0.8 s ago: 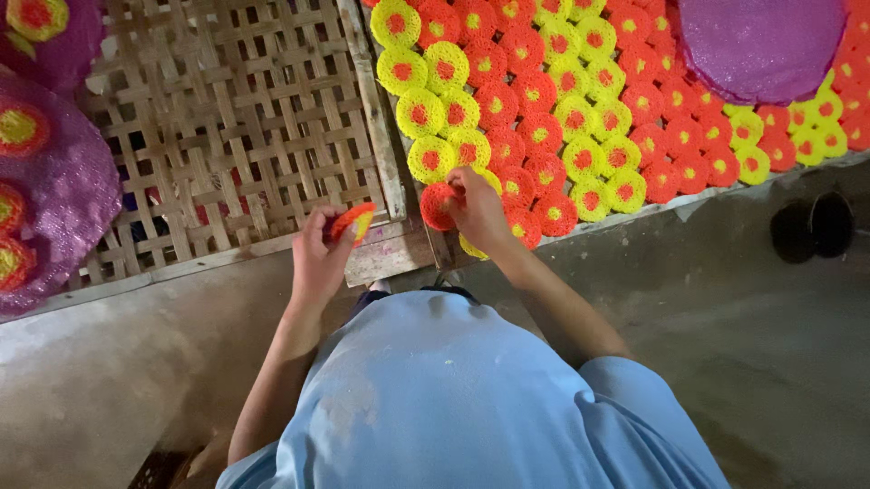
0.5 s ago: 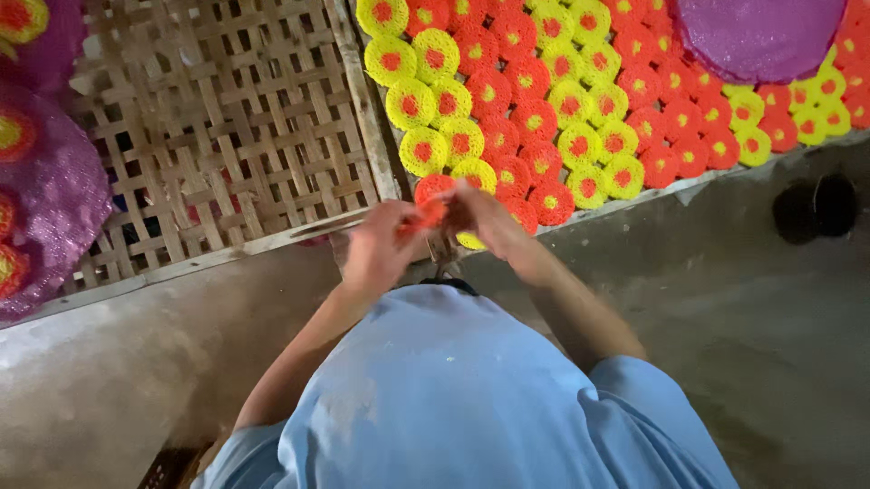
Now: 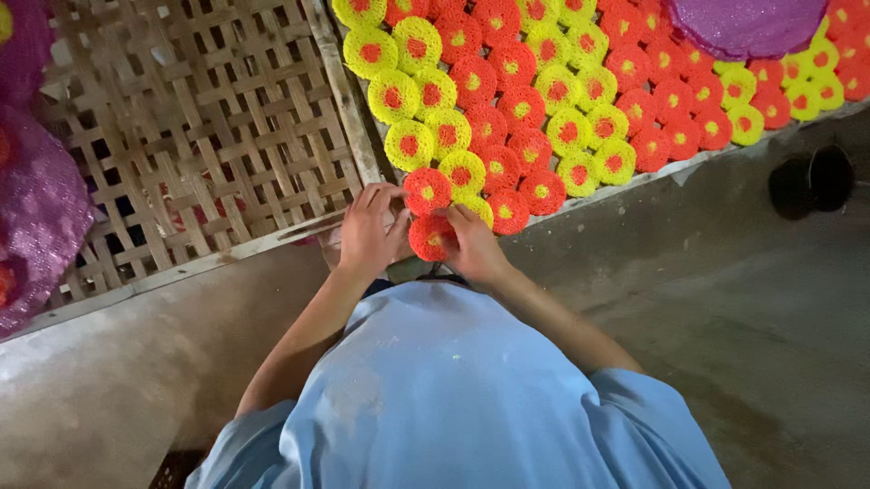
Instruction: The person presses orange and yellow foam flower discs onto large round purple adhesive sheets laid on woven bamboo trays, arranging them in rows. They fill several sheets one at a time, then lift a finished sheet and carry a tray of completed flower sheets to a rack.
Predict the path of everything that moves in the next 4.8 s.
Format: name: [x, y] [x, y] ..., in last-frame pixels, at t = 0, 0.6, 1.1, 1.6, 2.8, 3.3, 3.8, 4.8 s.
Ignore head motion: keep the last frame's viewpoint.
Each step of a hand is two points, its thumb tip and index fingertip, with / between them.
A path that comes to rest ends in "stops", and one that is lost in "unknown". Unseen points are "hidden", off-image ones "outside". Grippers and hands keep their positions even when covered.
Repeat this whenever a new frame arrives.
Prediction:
round purple sheet: [748, 19] [748, 19] [748, 19] outside outside outside outside outside
bamboo tray of orange and yellow flower discs: [591, 82] [591, 82] [591, 82] [591, 82] [591, 82] [591, 82] [591, 82] outside
left hand: [407, 215]/[404, 197] [415, 197]/[404, 167] [399, 203]/[396, 186] [356, 190]/[338, 171] [482, 298]/[464, 293] [582, 220]/[565, 217] [651, 157]/[631, 156] [694, 77]/[675, 61]
right hand: [438, 239]/[435, 213] [479, 220]/[487, 208] [489, 203]/[499, 184] outside outside outside outside [716, 57]/[672, 65]

